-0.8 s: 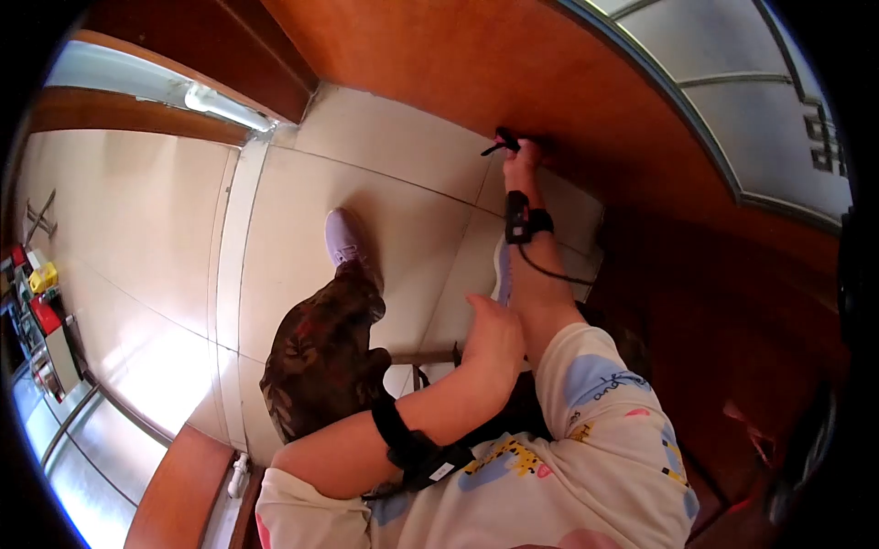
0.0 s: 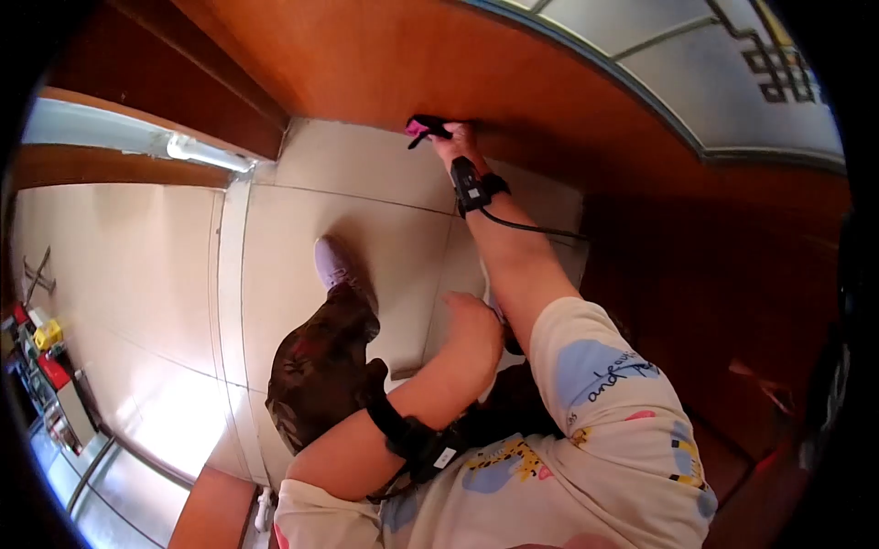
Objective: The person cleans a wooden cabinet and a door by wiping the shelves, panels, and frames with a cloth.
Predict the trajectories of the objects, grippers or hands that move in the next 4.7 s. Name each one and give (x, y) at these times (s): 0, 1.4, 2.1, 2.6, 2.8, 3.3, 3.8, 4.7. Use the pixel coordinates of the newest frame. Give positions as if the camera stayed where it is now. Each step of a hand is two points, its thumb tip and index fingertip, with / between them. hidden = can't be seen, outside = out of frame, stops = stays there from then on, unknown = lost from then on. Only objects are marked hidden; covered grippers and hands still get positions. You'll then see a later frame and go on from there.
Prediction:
pink cloth with black trim: (426, 129) (657, 146) (510, 153) (536, 152) (507, 162) (563, 176) (549, 164) (616, 165)
left hand: (473, 343)/(470, 328) (536, 279)/(535, 269) (527, 266)/(529, 250) (525, 267)/(528, 250) (523, 268)/(531, 241) (523, 272)/(530, 244) (536, 273)/(542, 249) (534, 275)/(538, 257)
right hand: (430, 129)/(435, 123) (692, 160)/(678, 142) (522, 156)/(523, 147) (559, 154)/(554, 148) (518, 171)/(523, 160) (581, 178)/(581, 169) (565, 162)/(566, 153) (638, 166)/(646, 174)

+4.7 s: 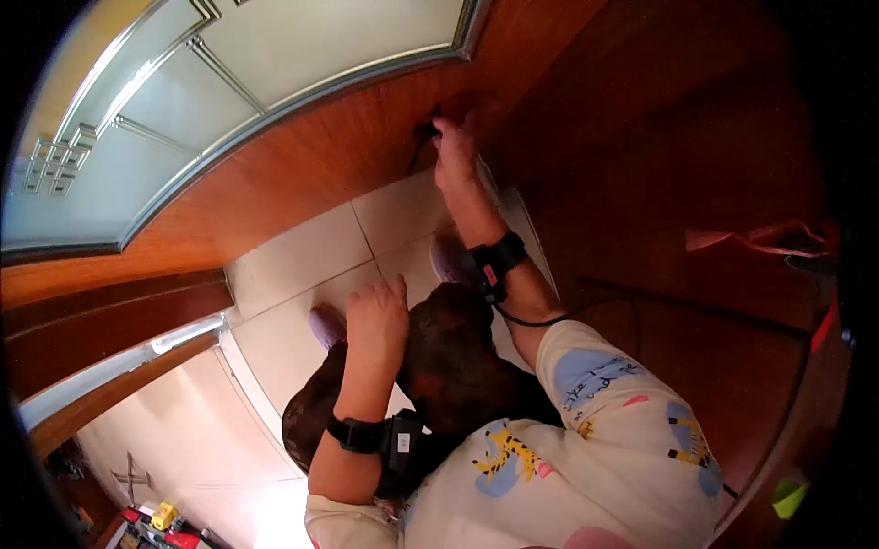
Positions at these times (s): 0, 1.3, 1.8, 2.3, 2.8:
pink cloth with black trim: (427, 132) (446, 161) (445, 168) (356, 210) (453, 213)
left hand: (394, 300)/(393, 280) (401, 297)/(398, 270) (404, 301)/(396, 269) (403, 297)/(400, 274) (381, 274)/(373, 244)
right hand: (439, 117)/(472, 107) (458, 148)/(456, 147) (445, 161)/(440, 161) (368, 196)/(360, 207) (480, 206)/(457, 197)

